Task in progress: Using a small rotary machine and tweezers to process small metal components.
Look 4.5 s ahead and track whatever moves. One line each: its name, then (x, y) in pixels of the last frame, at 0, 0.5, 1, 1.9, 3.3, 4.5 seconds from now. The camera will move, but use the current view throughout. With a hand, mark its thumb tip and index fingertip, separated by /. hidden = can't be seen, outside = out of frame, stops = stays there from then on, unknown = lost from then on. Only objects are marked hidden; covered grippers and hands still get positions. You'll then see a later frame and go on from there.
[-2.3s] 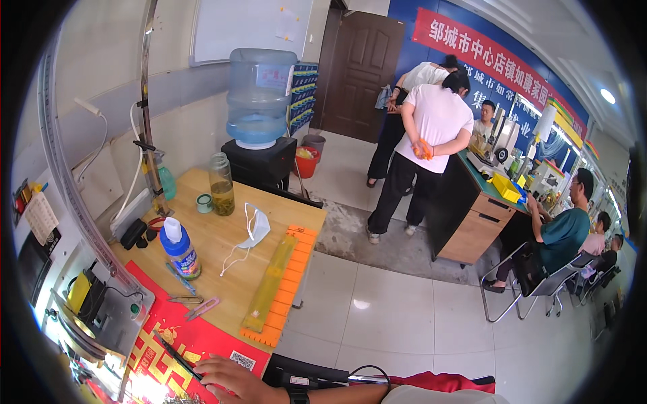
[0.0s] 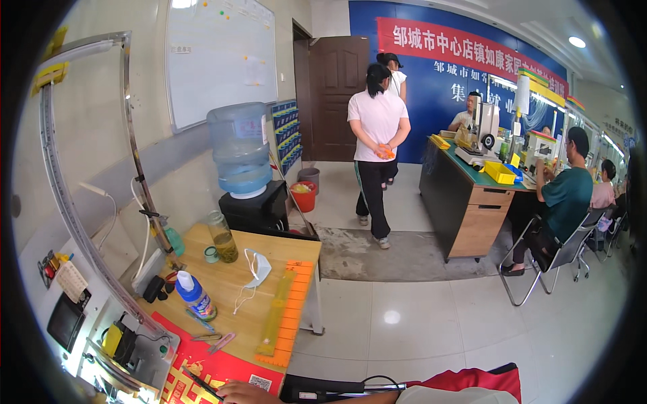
right hand: outside outside outside outside/(224, 403) (246, 400)/(244, 399) outside

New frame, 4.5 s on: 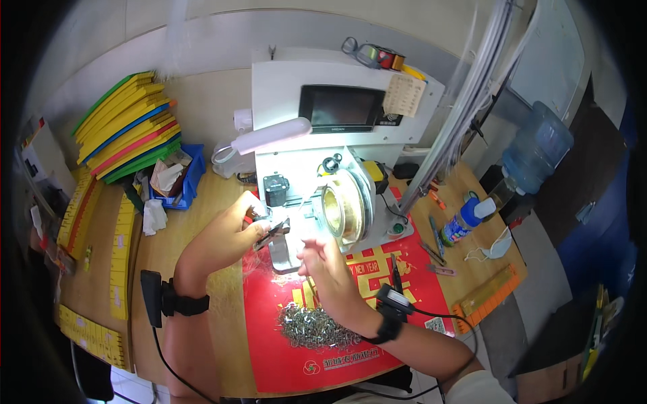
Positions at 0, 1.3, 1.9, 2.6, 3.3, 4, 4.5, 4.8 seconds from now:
small white glue bottle with blue nozzle: (484, 208) (484, 208) (484, 208) (513, 210) (372, 256) (494, 228) (492, 202) (482, 208)
left hand: (267, 225)/(259, 218) (284, 223)/(281, 212) (308, 272)/(309, 269) (311, 274)/(311, 271) (310, 276)/(306, 274) (293, 274)/(294, 270) (299, 270)/(302, 270) (300, 271)/(301, 271)
right hand: (305, 259)/(301, 246) (302, 214)/(293, 222) (355, 275)/(339, 271) (510, 206)/(509, 203) (370, 263)/(373, 247) (494, 228)/(495, 218) (486, 201)/(492, 194) (442, 270)/(450, 251)

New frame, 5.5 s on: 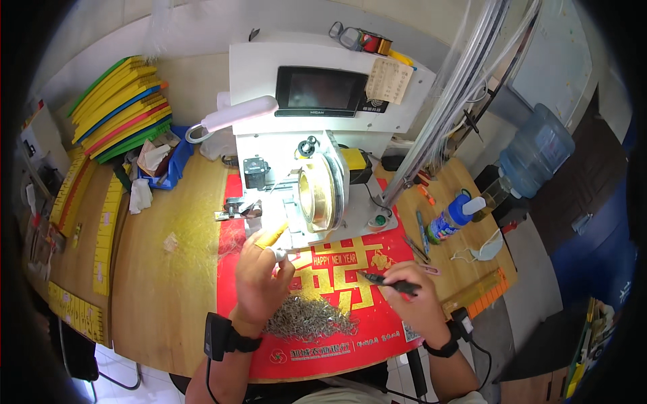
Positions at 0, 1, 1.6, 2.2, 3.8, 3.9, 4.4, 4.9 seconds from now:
black tweezer-style snips: (390, 284) (323, 276) (370, 291) stops
left hand: (283, 257)/(280, 258) (286, 258)/(281, 262) (278, 250)/(276, 249) (284, 212)/(281, 201) (457, 295)/(486, 272) (456, 293)/(482, 271) (435, 297)/(437, 285) (429, 272)/(465, 251)
right hand: (385, 292)/(389, 281) (317, 291)/(318, 273) (382, 302)/(371, 289) (311, 199)/(307, 191) (517, 8)/(516, 11) (515, 9)/(514, 12) (518, 8)/(513, 10) (619, 193)/(613, 191)

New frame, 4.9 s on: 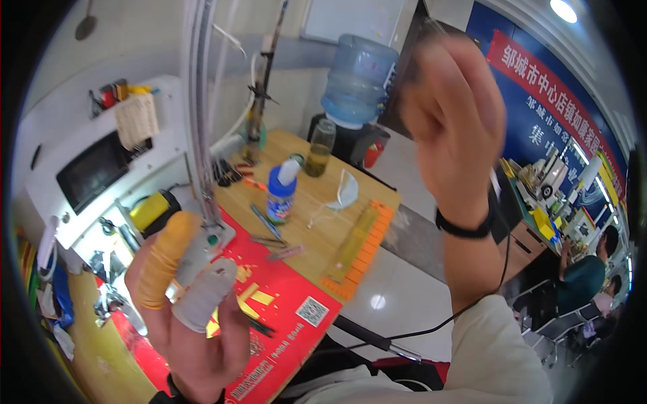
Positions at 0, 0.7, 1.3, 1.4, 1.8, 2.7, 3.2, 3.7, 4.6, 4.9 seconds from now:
black tweezer-style snips: (255, 323) (255, 323) (255, 323) (255, 323) (255, 323) (237, 314) (242, 315) (247, 297) (240, 296) (240, 296)
left hand: (220, 297)/(223, 266) (334, 309)/(334, 296) (307, 323)/(310, 306) (262, 329)/(263, 308) (210, 356)/(204, 346) (249, 358)/(244, 344) (246, 344)/(244, 335) (101, 306)/(97, 301) (91, 298)/(87, 296) (92, 295)/(87, 289)
right hand: (432, 61)/(421, 65) (367, 274)/(369, 273) (411, 280)/(411, 277) (428, 267)/(429, 262) (296, 345)/(282, 333) (286, 339)/(266, 330) (283, 343)/(266, 330) (281, 329)/(272, 313) (123, 292)/(125, 297) (124, 297)/(125, 295)

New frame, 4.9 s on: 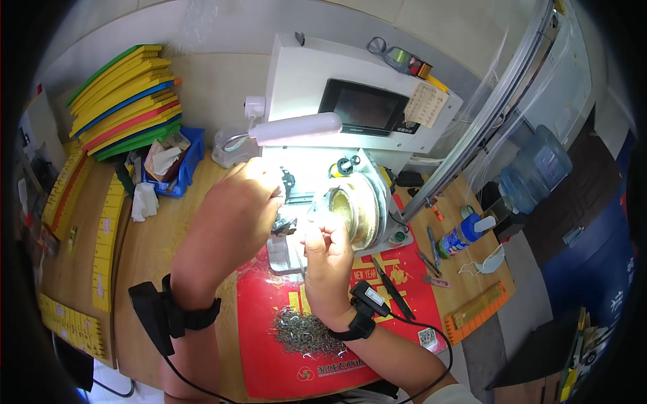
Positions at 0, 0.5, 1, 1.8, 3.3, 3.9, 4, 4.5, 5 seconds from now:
left hand: (276, 201)/(272, 191) (286, 208)/(283, 201) (291, 214)/(287, 204) (261, 227)/(259, 213) (228, 211)/(229, 204) (249, 220)/(254, 214) (255, 222)/(260, 216) (383, 315)/(382, 306) (340, 283)/(338, 280)
right hand: (309, 227)/(308, 225) (305, 227)/(303, 230) (302, 215)/(295, 223) (294, 219)/(295, 221) (357, 279)/(351, 282) (486, 196)/(491, 188) (475, 198)/(477, 192) (349, 341)/(352, 331) (411, 259)/(409, 258)

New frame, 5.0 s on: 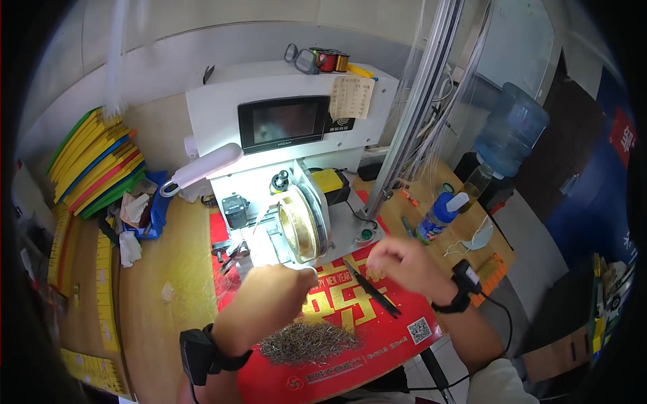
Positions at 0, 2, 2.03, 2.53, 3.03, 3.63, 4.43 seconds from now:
left hand: (306, 293)/(304, 291) (207, 265)/(215, 262) (208, 265)/(216, 261) (205, 264)/(215, 259) (205, 262)/(214, 260) (185, 260)/(186, 253) (236, 234)/(244, 228)
right hand: (373, 258)/(373, 256) (315, 217)/(317, 216) (320, 214)/(322, 215) (393, 191)/(396, 192) (392, 191)/(396, 195) (354, 291)/(350, 274) (247, 239)/(244, 241)

